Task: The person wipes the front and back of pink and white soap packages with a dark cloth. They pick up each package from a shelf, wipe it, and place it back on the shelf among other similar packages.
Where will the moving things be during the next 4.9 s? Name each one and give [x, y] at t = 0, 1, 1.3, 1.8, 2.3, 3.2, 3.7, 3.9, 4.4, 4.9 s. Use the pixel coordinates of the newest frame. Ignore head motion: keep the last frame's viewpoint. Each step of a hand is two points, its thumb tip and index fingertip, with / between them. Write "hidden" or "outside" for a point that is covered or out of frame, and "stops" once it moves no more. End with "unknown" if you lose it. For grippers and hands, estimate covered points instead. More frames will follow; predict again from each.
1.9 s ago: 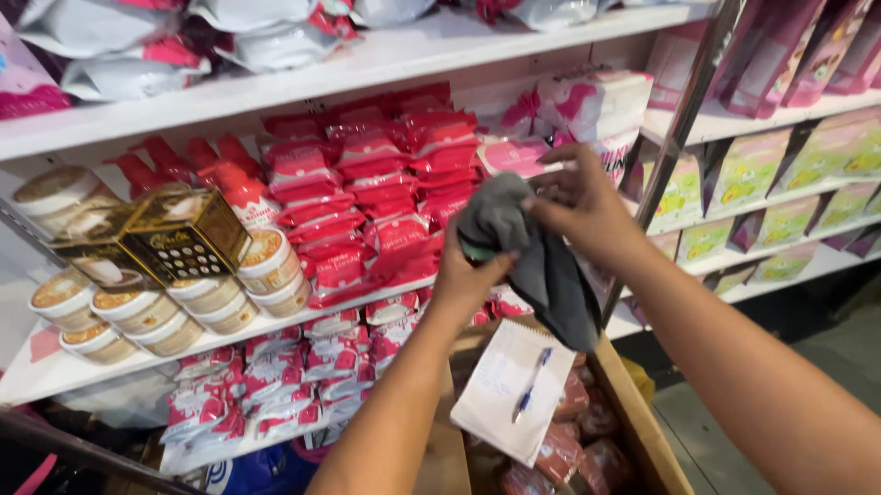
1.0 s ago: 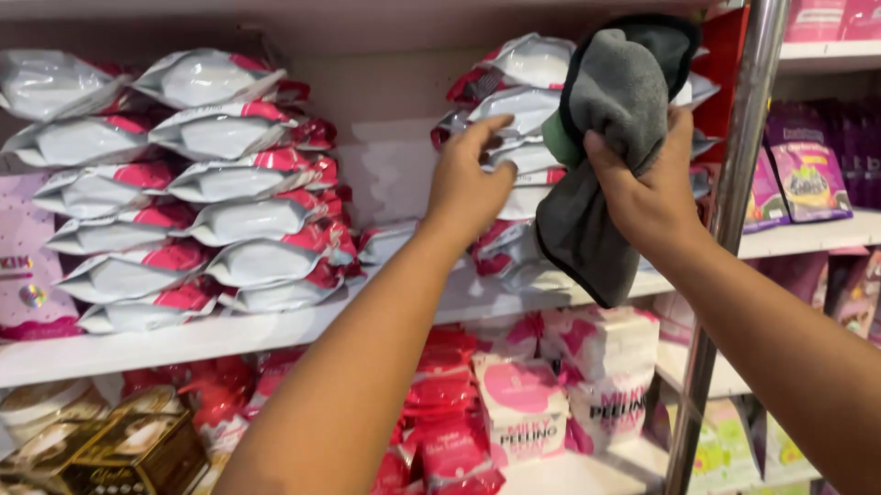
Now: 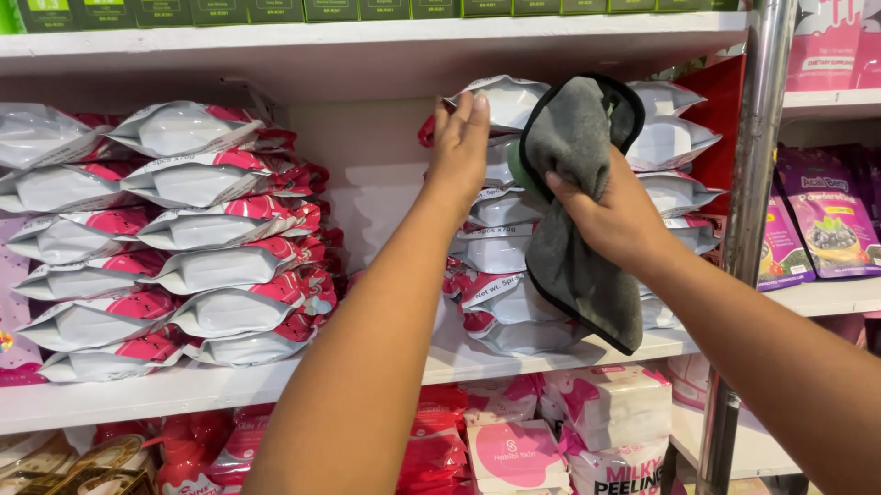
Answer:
dark grey and green cloth: [581, 199] [543, 241] [573, 199] [420, 297] [462, 369] [336, 481] [331, 482] [405, 450] [467, 428] [347, 384]
pink and white soap package: [498, 104] [440, 127] [366, 167] hidden hidden outside outside outside outside outside
left hand: [481, 98]/[470, 93] [423, 138]/[390, 123] [404, 195]/[380, 165] [364, 360]/[329, 287] [316, 465]/[287, 352] [326, 411]/[356, 378] [322, 401]/[343, 375] [317, 413]/[355, 400] [297, 394]/[318, 369] [335, 398]/[334, 335]
right hand: [553, 179]/[560, 150] [529, 246]/[539, 192] [573, 181]/[576, 157] [378, 233]/[404, 187] [428, 290]/[457, 269] [314, 465]/[335, 377] [322, 452]/[349, 376] [388, 382]/[412, 333] [446, 343]/[461, 305] [335, 423]/[324, 353]

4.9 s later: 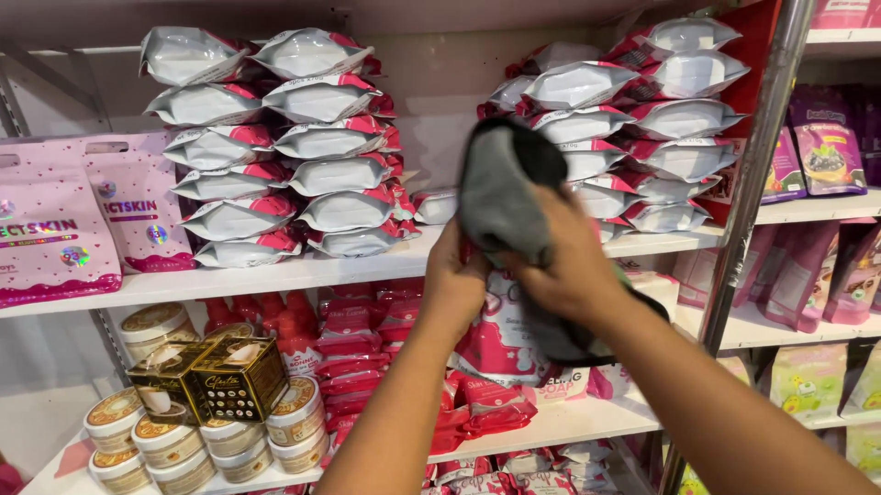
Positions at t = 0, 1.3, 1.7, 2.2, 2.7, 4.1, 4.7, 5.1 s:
dark grey and green cloth: [520, 220] [632, 249] [596, 359] [590, 326] [606, 353] [555, 279] [541, 314] [552, 311]
pink and white soap package: [498, 323] [488, 306] [511, 298] [499, 293] [504, 297] [468, 216] [449, 192] [444, 221]
left hand: [488, 245]/[486, 201] [436, 246]/[442, 224] [468, 234]/[461, 236] [449, 230]/[431, 248] [453, 234]/[434, 256] [492, 248]/[469, 233] [455, 222]/[457, 220] [463, 256]/[456, 246]
right hand: [506, 250]/[508, 197] [624, 216]/[602, 186] [585, 208]/[550, 206] [583, 264]/[557, 236] [622, 234]/[534, 233] [546, 216]/[541, 217] [546, 284]/[553, 262] [555, 256]/[574, 232]

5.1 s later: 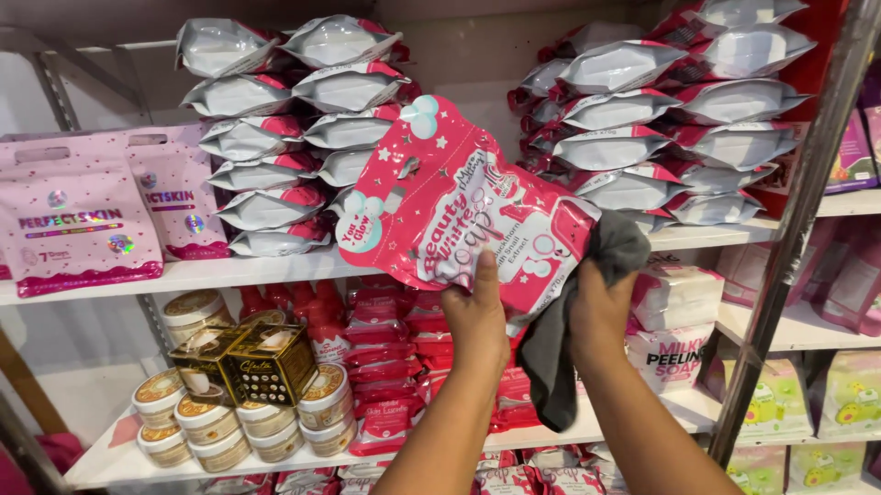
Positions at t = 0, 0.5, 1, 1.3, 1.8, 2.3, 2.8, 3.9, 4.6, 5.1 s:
dark grey and green cloth: [578, 309] [508, 381] [531, 319] [530, 325] [528, 262] [543, 276] stops
pink and white soap package: [468, 217] [417, 205] [432, 225] [409, 229] [394, 246] [461, 229] [489, 261] [483, 278] [460, 254] [449, 235]
left hand: [487, 253]/[480, 243] [412, 239]/[424, 230] [410, 247]/[433, 242] [392, 252]/[381, 236] [378, 262]/[366, 243] [445, 238]/[434, 225] [484, 268]/[441, 212] [483, 290]/[467, 246] [453, 246]/[416, 221] [434, 229]/[397, 205]
right hand: [582, 254]/[602, 230] [524, 290]/[492, 291] [536, 252]/[511, 254] [528, 241]/[518, 225] [481, 244]/[493, 212] [526, 196]/[515, 170] [508, 295]/[443, 193] [476, 310]/[406, 204] [489, 274]/[466, 194] [499, 219]/[550, 152]

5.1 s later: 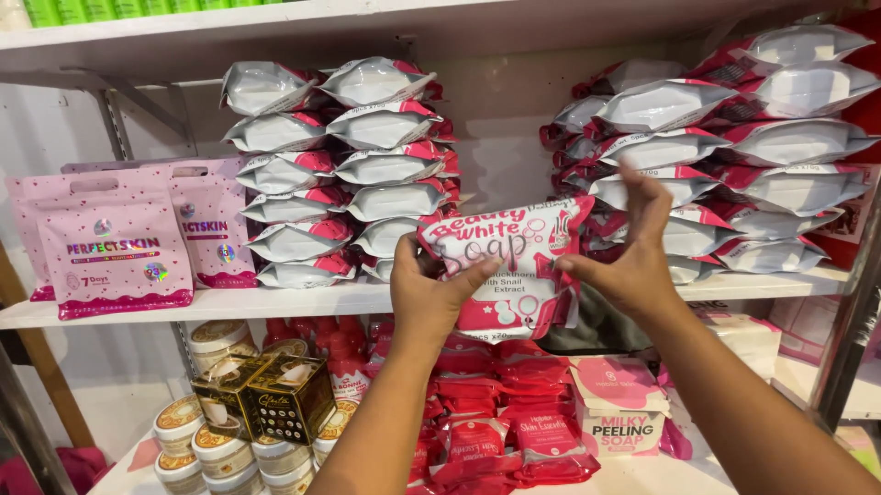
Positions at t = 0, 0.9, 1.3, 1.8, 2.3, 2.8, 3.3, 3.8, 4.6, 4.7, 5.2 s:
dark grey and green cloth: [599, 325] [599, 325] [599, 325] [536, 254] [517, 248] [526, 254] [522, 256] [531, 251] [624, 255] [661, 249] [834, 104]
pink and white soap package: [507, 268] [529, 260] [547, 209] [527, 151] [508, 202] [501, 205] [492, 200] [490, 195] [505, 192] stops
pink and white soap package: [661, 106] [661, 106] [661, 106] [661, 106] [661, 106] [661, 106] [661, 106] [661, 106] [661, 106] [661, 106] [643, 88]
left hand: [492, 262]/[451, 234] [514, 242]/[464, 224] [509, 225]/[455, 214] [521, 271]/[511, 233] [516, 265]/[507, 234] [515, 269]/[508, 240] [510, 268]/[503, 246] [509, 266]/[503, 244] [512, 259]/[522, 237] [523, 244]/[529, 218] [611, 93]/[571, 77]
right hand: [563, 254]/[619, 184] [555, 279]/[556, 236] [563, 213]/[585, 191] [526, 152]/[573, 131] [526, 176]/[587, 167] [500, 187]/[539, 186] [502, 208]/[499, 180] [501, 208]/[507, 170] [598, 293]/[572, 257] [625, 267]/[624, 219] [803, 91]/[878, 69]

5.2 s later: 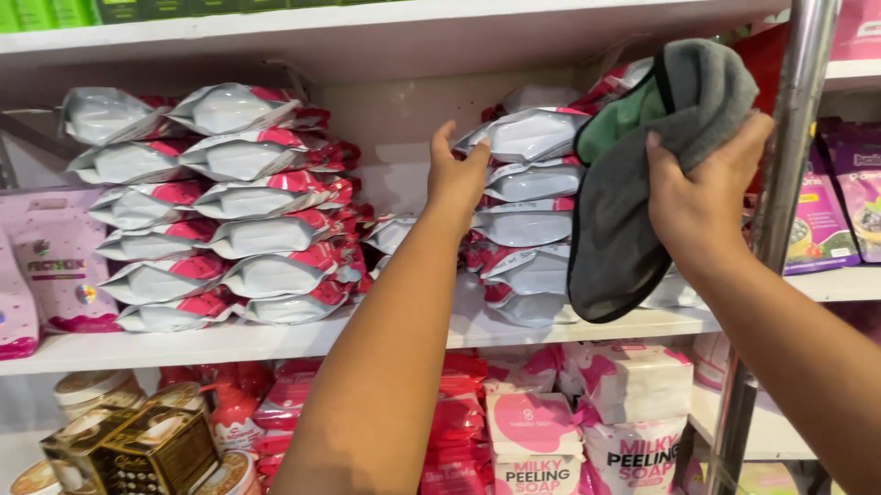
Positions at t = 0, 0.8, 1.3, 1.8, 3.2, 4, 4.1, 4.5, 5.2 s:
dark grey and green cloth: [647, 172] [606, 187] [622, 152] [581, 230] [390, 392] outside outside [546, 461] [513, 417]
pink and white soap package: [526, 135] [525, 137] [520, 132] [457, 175] [349, 345] [465, 369] [476, 367] [453, 386] [435, 384]
left hand: [485, 141]/[452, 123] [493, 138]/[492, 144] [487, 133]/[488, 133] [408, 172]/[388, 181] [344, 415]/[327, 353] [346, 407]/[369, 328] [358, 403]/[379, 328] [352, 384]/[362, 311] [334, 342]/[353, 318]
right hand: [661, 144]/[724, 125] [603, 146]/[623, 112] [654, 118]/[670, 104] [578, 200]/[573, 180] [395, 435]/[431, 377] [523, 347]/[498, 338] [530, 346]/[498, 332] [576, 345]/[521, 327] [443, 349]/[467, 295]

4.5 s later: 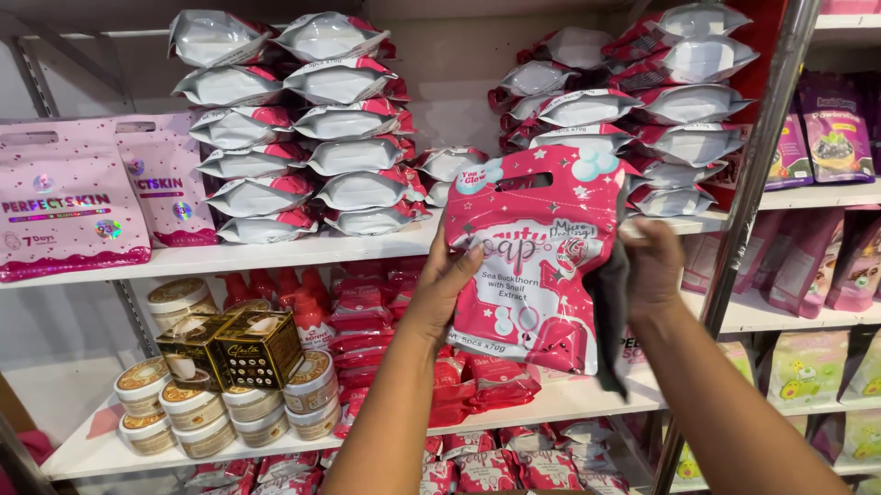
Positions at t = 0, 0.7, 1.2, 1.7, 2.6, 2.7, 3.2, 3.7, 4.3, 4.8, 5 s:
dark grey and green cloth: [613, 302] [599, 266] [477, 218] [483, 221] [520, 357] [518, 352] [570, 281] [536, 312] [535, 317] [512, 184] [526, 227]
pink and white soap package: [534, 261] [511, 266] [523, 265] [513, 268] [474, 239] [467, 235] [464, 276] [445, 261] [435, 262] [360, 227] [385, 199]
left hand: [481, 247]/[464, 204] [446, 227]/[451, 212] [469, 223]/[472, 208] [467, 225]/[476, 220] [383, 205]/[391, 203] [371, 214]/[370, 211] [479, 278]/[431, 309] [475, 257]/[426, 282] [474, 265]/[424, 272] [385, 240]/[333, 238] [408, 232]/[356, 221]
right hand: [642, 217]/[589, 214] [542, 224]/[550, 188] [478, 242]/[496, 185] [481, 234]/[494, 184] [566, 273]/[516, 269] [551, 283]/[507, 272] [575, 267]/[566, 251] [528, 298]/[537, 274] [531, 309]/[536, 275] [497, 180]/[507, 147] [478, 233]/[481, 206]

